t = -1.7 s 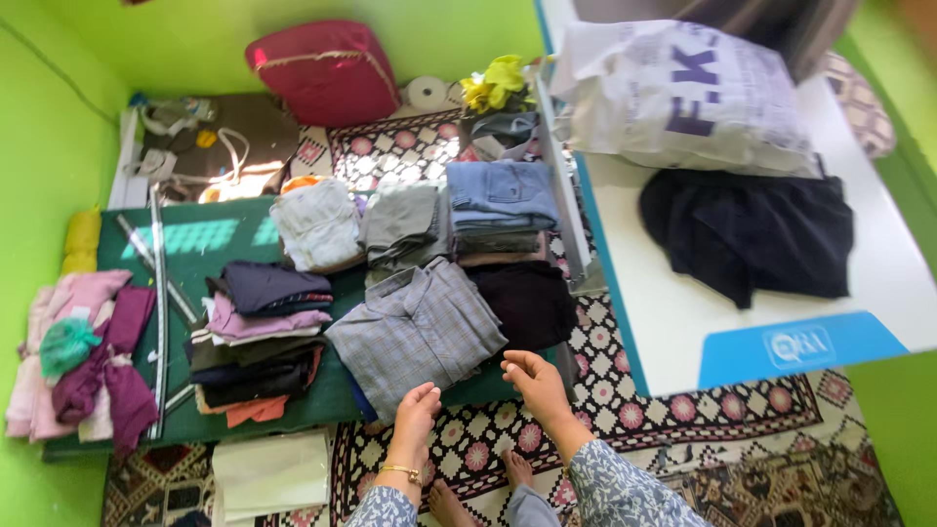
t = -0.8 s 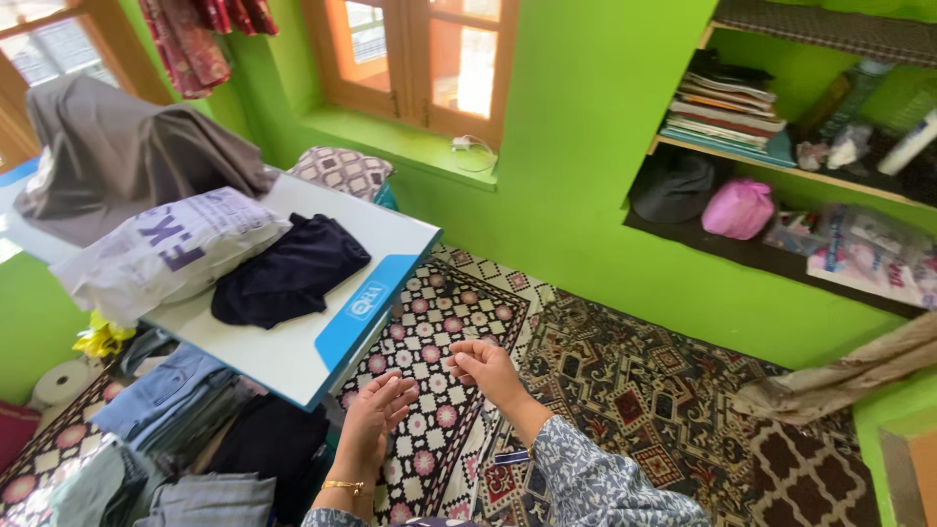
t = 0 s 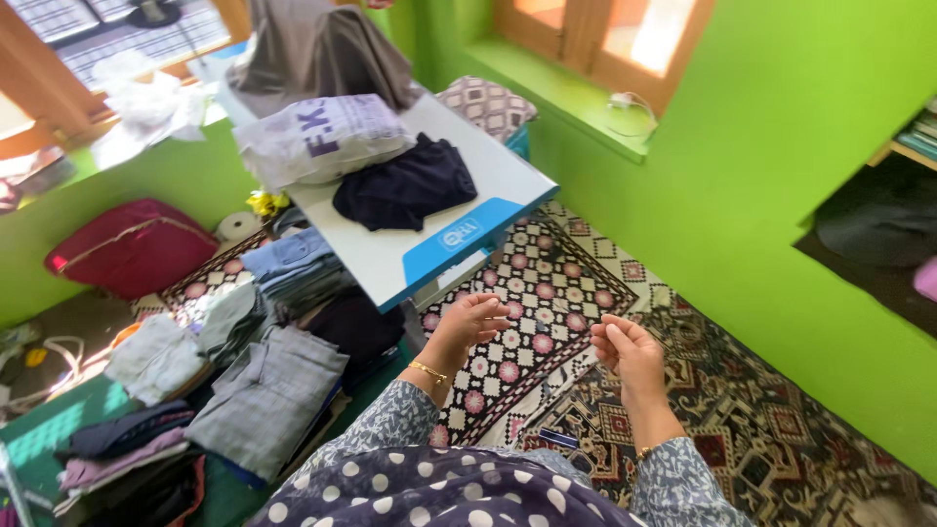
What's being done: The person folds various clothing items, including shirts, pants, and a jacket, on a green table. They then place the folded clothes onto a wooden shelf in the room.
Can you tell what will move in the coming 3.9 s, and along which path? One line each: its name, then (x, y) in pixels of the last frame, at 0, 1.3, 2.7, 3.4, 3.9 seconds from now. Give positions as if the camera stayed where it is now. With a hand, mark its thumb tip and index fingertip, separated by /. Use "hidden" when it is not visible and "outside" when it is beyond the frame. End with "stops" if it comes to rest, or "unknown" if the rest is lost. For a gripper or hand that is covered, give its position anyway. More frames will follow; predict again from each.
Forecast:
folded black pants: (356, 331) (356, 331) (254, 338) (265, 362) (335, 348)
left hand: (493, 298)/(501, 296) (343, 353)/(348, 348) (219, 346)/(238, 322) (213, 339)/(236, 315) (281, 361)/(293, 357)
right hand: (614, 326)/(604, 320) (377, 336)/(384, 343) (256, 363)/(227, 347) (305, 332)/(308, 344) (346, 321)/(350, 318)

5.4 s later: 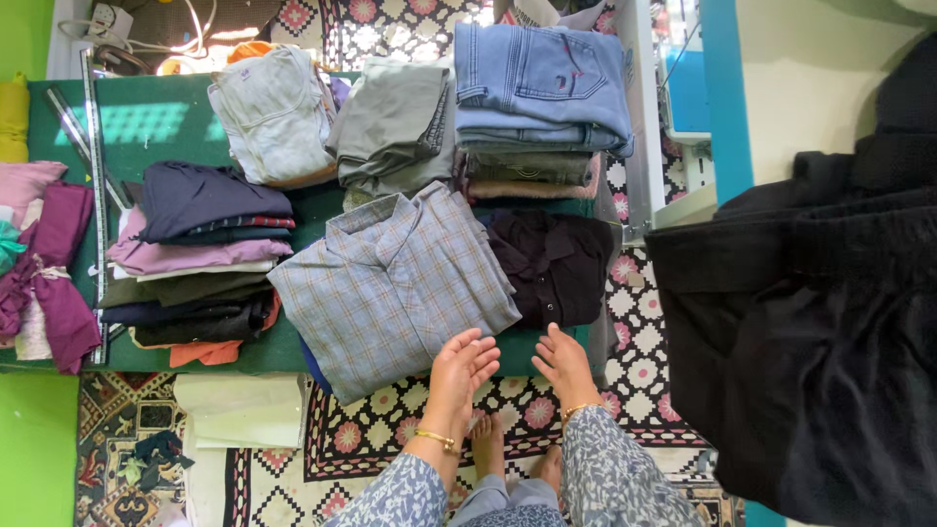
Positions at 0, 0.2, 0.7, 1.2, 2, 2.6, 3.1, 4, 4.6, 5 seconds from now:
black buttoned shirt: (549, 268) (549, 268) (539, 274) (428, 326) outside hidden hidden hidden hidden hidden
left hand: (474, 341)/(478, 331) (480, 353)/(485, 344) (458, 330)/(495, 337) (270, 305)/(351, 240) outside unknown
right hand: (553, 326)/(547, 328) (563, 306)/(551, 313) (568, 295)/(566, 282) (504, 361)/(529, 279) outside outside unknown

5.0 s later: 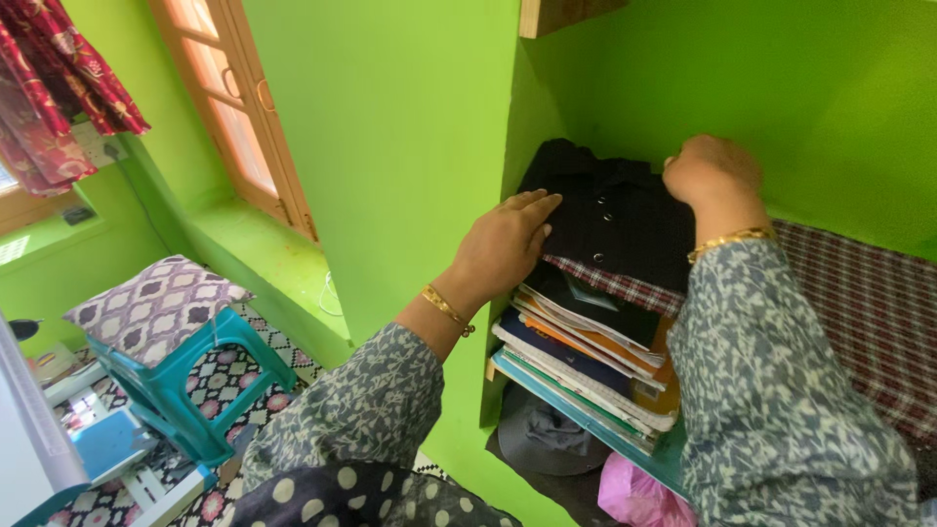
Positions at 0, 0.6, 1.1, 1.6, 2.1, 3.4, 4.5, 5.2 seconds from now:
black buttoned shirt: (608, 217) (607, 223) (625, 187) stops
left hand: (544, 229)/(555, 195) (562, 223)/(560, 194) (416, 295)/(417, 272) outside outside outside outside outside/(171, 521)
right hand: (671, 161)/(690, 164) (698, 204)/(717, 193) (461, 302)/(463, 278) outside outside outside outside outside

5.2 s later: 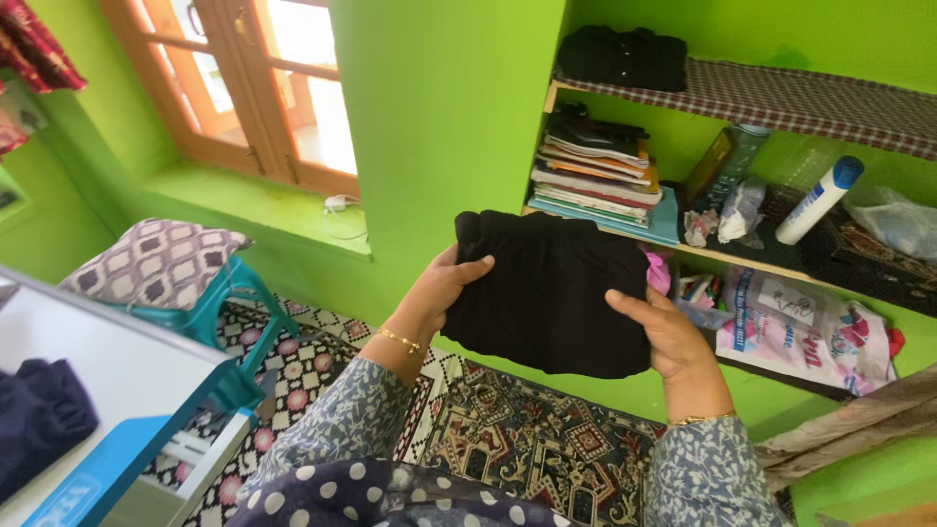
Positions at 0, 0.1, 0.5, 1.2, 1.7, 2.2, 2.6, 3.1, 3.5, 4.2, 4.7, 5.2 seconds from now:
folded black pants: (549, 293) (572, 264) (621, 139) (612, 69) (604, 39) stops
folded navy pants: (37, 417) (37, 417) (37, 417) (37, 417) (37, 417) (37, 417) (37, 417) (37, 417) (61, 396) (67, 424) (2, 413) outside
left hand: (489, 258)/(494, 243) (513, 224)/(517, 209) (577, 95)/(581, 83) (570, 45)/(561, 3) (562, 62)/(565, 46) (375, 236)/(367, 231) (185, 407)/(182, 404) (67, 449)/(68, 446) (5, 426)/(7, 428) outside outside outside
right hand: (612, 295)/(623, 272) (645, 260)/(635, 247) (687, 130)/(681, 126) (648, 58)/(672, 33) (626, 52)/(631, 34) (410, 227)/(399, 222) (259, 366)/(250, 363) (135, 350)/(133, 351) (83, 331)/(101, 314) (94, 380)/(108, 372) outside outside

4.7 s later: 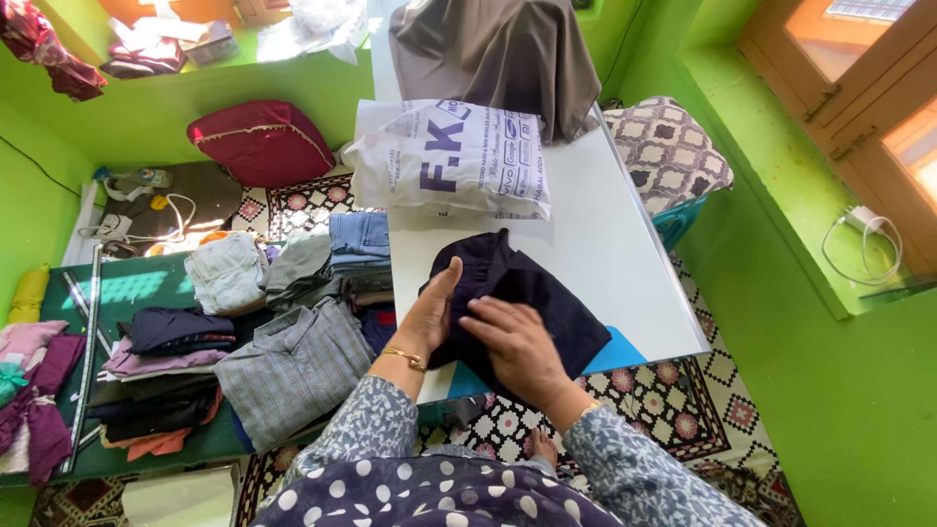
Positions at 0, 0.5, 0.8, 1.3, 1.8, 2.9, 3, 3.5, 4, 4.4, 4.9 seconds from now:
folded navy pants: (520, 307) (507, 319) (515, 325) (523, 323) (524, 325) outside outside hidden hidden hidden hidden
left hand: (456, 259)/(472, 264) (465, 287)/(469, 282) (494, 282)/(496, 272) (472, 293)/(459, 275) (480, 314)/(440, 281) outside outside unknown
right hand: (492, 342)/(467, 321) (512, 346)/(523, 277) (582, 300)/(604, 282) (621, 303)/(631, 310) (559, 371)/(577, 382) outside outside unknown

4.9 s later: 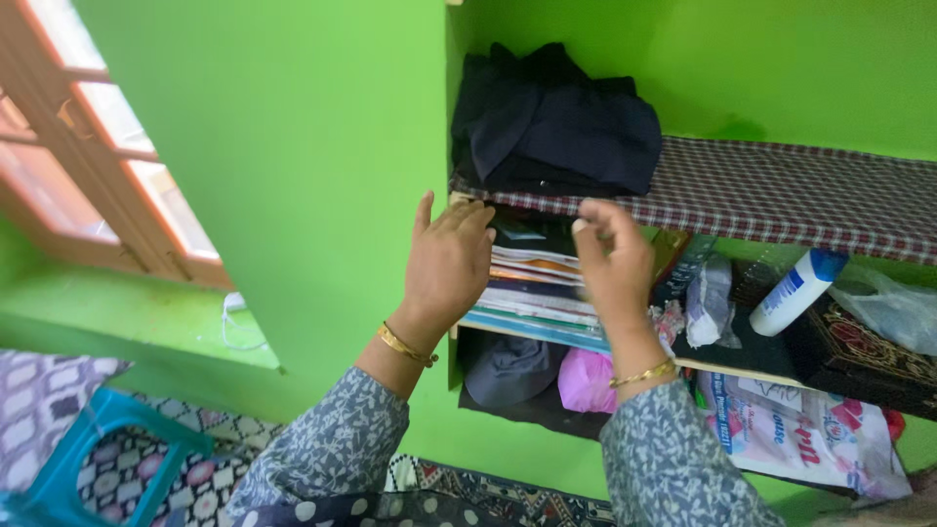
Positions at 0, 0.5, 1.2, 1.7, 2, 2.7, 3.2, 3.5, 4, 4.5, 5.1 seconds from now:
left hand: (486, 233)/(488, 212) (354, 490)/(354, 477) outside unknown
right hand: (579, 225)/(586, 206) (376, 482)/(366, 476) outside outside outside outside outside outside unknown

